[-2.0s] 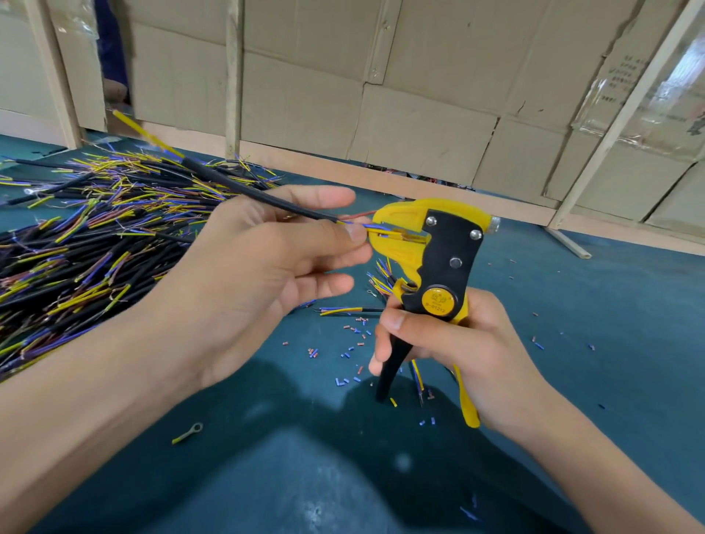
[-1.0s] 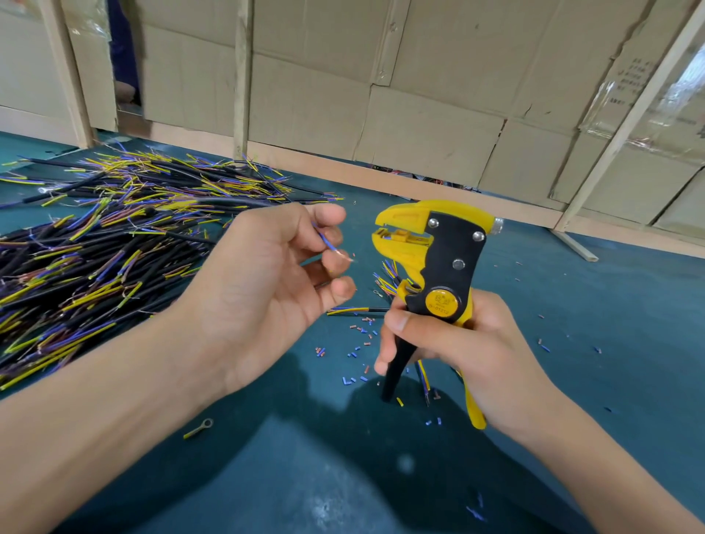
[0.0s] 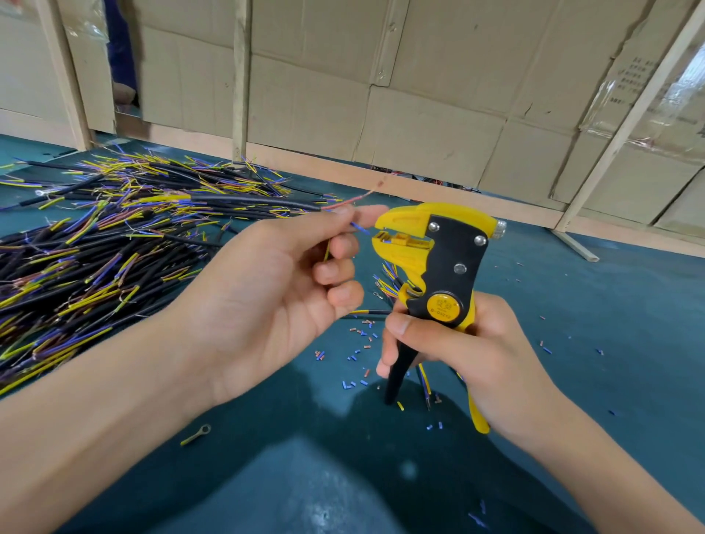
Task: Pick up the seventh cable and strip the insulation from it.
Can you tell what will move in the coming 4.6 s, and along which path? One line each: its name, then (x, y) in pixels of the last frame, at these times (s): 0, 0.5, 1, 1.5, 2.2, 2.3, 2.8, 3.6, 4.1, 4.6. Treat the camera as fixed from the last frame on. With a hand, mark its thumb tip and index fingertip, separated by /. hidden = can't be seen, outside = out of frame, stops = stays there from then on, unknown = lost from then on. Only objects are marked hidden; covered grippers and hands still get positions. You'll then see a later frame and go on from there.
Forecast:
yellow and black wire stripper: (443, 294) (439, 298) (442, 295) (438, 295) (440, 294) (440, 294) (443, 298) (463, 277) (479, 273) (479, 272)
black cable with colored wires: (303, 207) (339, 212) (331, 203) (309, 218) (344, 218) (344, 219) (346, 216) (268, 218) (326, 227) (330, 236)
left hand: (359, 215)/(395, 218) (359, 205)/(337, 222) (350, 206)/(356, 214) (353, 221)/(337, 235) (357, 216)/(323, 234) (361, 217)/(320, 237) (355, 219)/(317, 247) (324, 224)/(363, 241) (371, 264)/(402, 274) (370, 272)/(404, 284)
right hand: (396, 324)/(397, 340) (392, 319)/(395, 349) (393, 317)/(394, 344) (390, 322)/(391, 349) (386, 327)/(383, 344) (388, 328)/(384, 346) (388, 336)/(392, 359) (401, 301)/(395, 311) (404, 302)/(410, 292) (404, 305)/(418, 294)

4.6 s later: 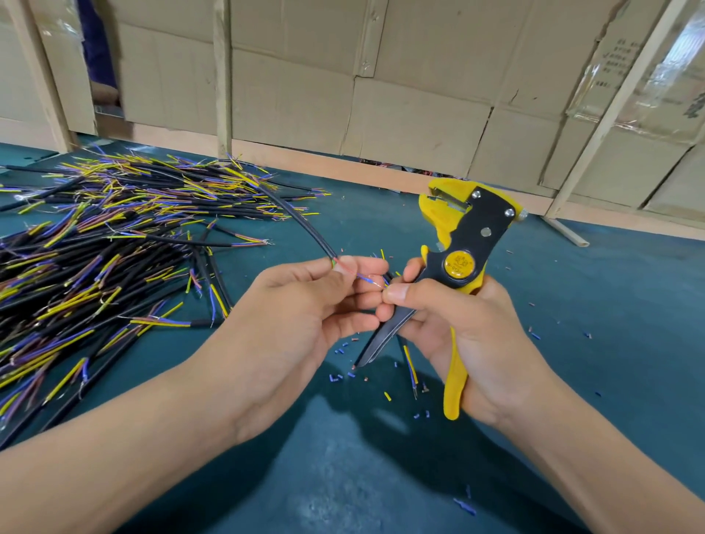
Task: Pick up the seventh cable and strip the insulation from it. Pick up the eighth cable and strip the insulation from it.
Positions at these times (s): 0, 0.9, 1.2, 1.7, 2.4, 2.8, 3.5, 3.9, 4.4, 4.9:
yellow and black wire stripper: (458, 260) (453, 262) (447, 265) (455, 262) (480, 252) (526, 233) (559, 296) (553, 271) (513, 243) (485, 253)
black cable with colored wires: (308, 229) (323, 182) (332, 190) (311, 205) (358, 237) (388, 265) hidden hidden hidden hidden
black cable with colored wires: hidden hidden hidden hidden hidden hidden hidden (307, 221) (364, 253) (377, 266)
left hand: (352, 264)/(386, 275) (344, 250)/(377, 255) (365, 286)/(380, 273) (355, 266)/(360, 300) (332, 246)/(338, 248) (374, 246)/(392, 240) (198, 241)/(196, 235) (265, 231)/(304, 210) (285, 270)/(358, 246) (369, 270)/(390, 258)
right hand: (386, 295)/(399, 284) (374, 298)/(388, 288) (369, 309)/(384, 295) (376, 308)/(402, 297) (402, 303)/(430, 298) (449, 253)/(463, 267) (558, 264)/(549, 267) (522, 245)/(518, 252) (438, 269)/(452, 258) (409, 281)/(427, 271)

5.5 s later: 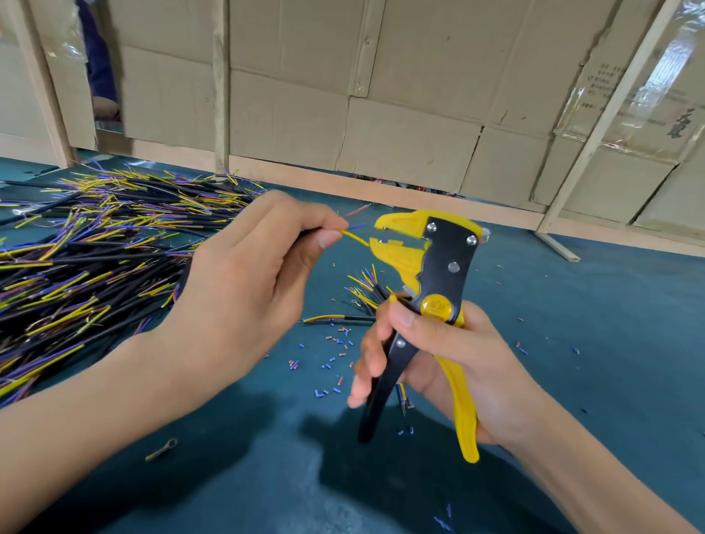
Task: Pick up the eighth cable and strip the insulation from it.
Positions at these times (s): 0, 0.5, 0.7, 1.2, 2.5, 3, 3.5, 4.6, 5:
yellow and black wire stripper: (435, 302) (438, 299) (430, 304) (435, 304) (439, 311) (448, 301) (429, 307) (446, 312) (466, 285)
black cable with colored wires: (311, 232) (293, 252) (295, 248) (293, 250) (304, 256) (304, 251) (282, 299) (320, 244) (327, 282)
left hand: (317, 227)/(323, 218) (341, 231)/(344, 232) (336, 221)/(339, 239) (334, 225)/(334, 249) (348, 240)/(359, 250) (341, 225)/(362, 236) (333, 233)/(352, 249) (336, 230)/(357, 250) (305, 287)/(344, 274)
right hand: (381, 312)/(380, 341) (387, 310)/(380, 337) (380, 320)/(373, 342) (381, 323)/(386, 348) (390, 354)/(405, 366) (402, 322)/(404, 349) (375, 333)/(382, 356) (392, 347)/(422, 365) (419, 277)/(421, 301)

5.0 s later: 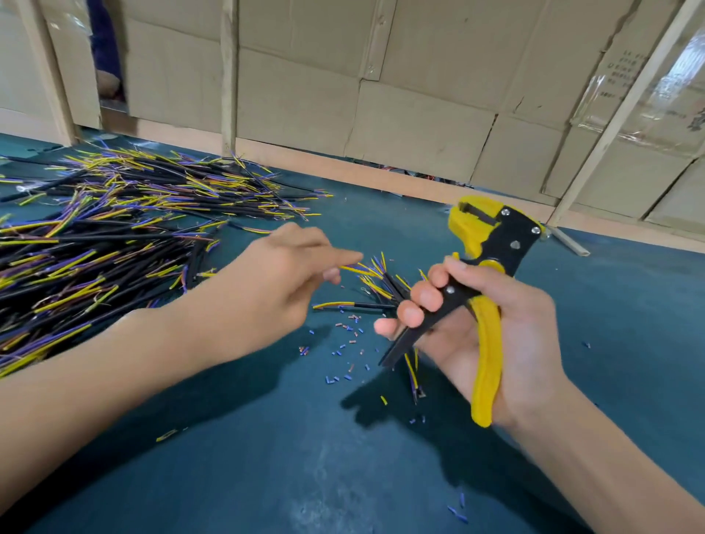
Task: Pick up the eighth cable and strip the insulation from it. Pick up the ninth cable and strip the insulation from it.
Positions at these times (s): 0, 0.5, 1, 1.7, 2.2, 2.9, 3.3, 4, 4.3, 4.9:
yellow and black wire stripper: (488, 272) (567, 248) (493, 269) (489, 266) (492, 265) (450, 286) (449, 286) (455, 282) stops
black cable with colored wires: (339, 268) (412, 307) hidden hidden hidden hidden hidden hidden hidden hidden
black cable with colored wires: hidden hidden hidden (318, 201) (346, 246) (339, 224) (340, 223) (362, 236) (360, 220) (402, 210)
left hand: (317, 272)/(357, 260) (389, 304)/(432, 295) (201, 233)/(195, 224) (306, 198)/(313, 193) (362, 229)/(390, 186) (346, 214)/(348, 186) (346, 219)/(365, 207) (383, 268)/(394, 272) (377, 270)/(394, 259) (395, 269)/(413, 260)
right hand: (438, 263)/(440, 288) (511, 238)/(516, 258) (453, 273)/(449, 294) (437, 267)/(432, 280) (423, 279)/(431, 278) (382, 313)/(397, 309) (377, 324)/(401, 311) (386, 310)/(407, 304) (388, 310)/(415, 304) (379, 328)/(406, 312)

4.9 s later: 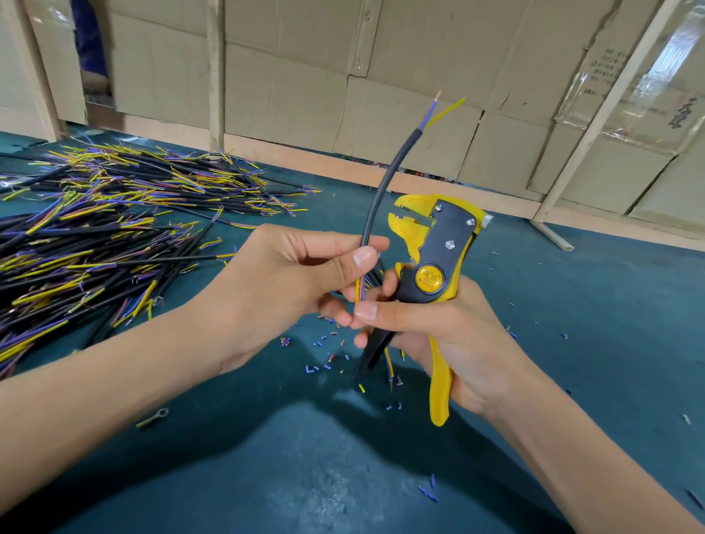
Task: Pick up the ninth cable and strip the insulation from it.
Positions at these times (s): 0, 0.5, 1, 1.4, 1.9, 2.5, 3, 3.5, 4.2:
yellow and black wire stripper: (430, 273) (442, 268) (444, 266) (432, 271) (439, 266) (443, 245) (428, 265) (428, 276) (434, 275)
black cable with colored wires: (376, 204) (349, 206) (315, 207) (322, 207) (325, 196) (254, 142) (252, 137) (250, 155) (258, 154)
left hand: (368, 260)/(388, 252) (352, 266)/(374, 265) (361, 275)/(379, 271) (381, 313)/(366, 310) (360, 300)/(353, 302) (322, 210)/(318, 227) (347, 210)/(345, 231) (346, 209)/(351, 235) (358, 214)/(361, 241)
right hand: (354, 318)/(380, 302) (365, 309)/(387, 286) (371, 299)/(391, 280) (358, 313)/(378, 286) (366, 290)/(382, 284) (430, 236)/(388, 226) (389, 286)/(364, 288) (390, 298)/(371, 301) (390, 310)/(391, 330)

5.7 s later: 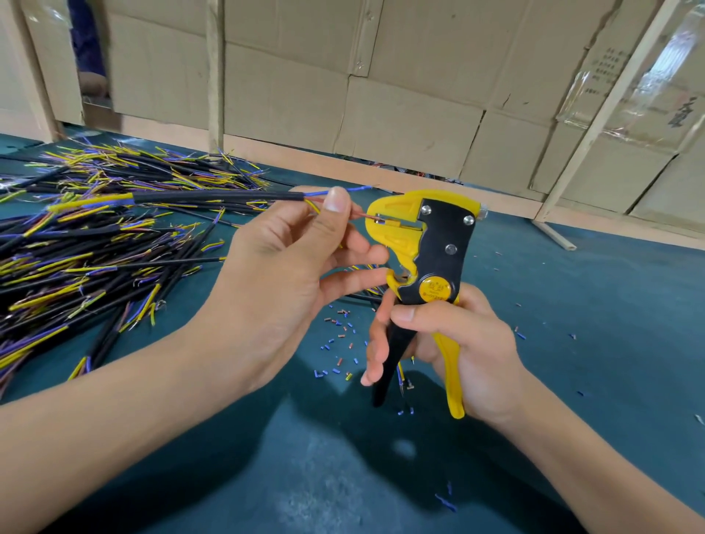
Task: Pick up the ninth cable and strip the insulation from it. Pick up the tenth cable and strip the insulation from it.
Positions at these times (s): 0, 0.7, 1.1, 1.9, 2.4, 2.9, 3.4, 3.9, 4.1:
yellow and black wire stripper: (434, 281) (430, 281) (436, 281) (564, 234) (534, 236) (506, 235) (465, 242) (431, 267) (408, 288)
black cable with colored wires: hidden hidden hidden hidden hidden (295, 258) (355, 277) (324, 238) (322, 227)
left hand: (339, 196)/(363, 224) (334, 193)/(361, 221) (339, 196)/(363, 222) (342, 262)/(360, 219) (190, 245)/(194, 232) (286, 256)/(340, 231) (326, 280)/(340, 257) (300, 241)/(305, 228) (295, 227)/(304, 216)
right hand: (394, 313)/(392, 331) (388, 311)/(383, 326) (396, 318)/(395, 336) (521, 235)/(515, 247) (500, 242)/(493, 255) (443, 252)/(443, 252) (389, 293)/(399, 272) (372, 313)/(370, 309) (353, 343)/(346, 332)

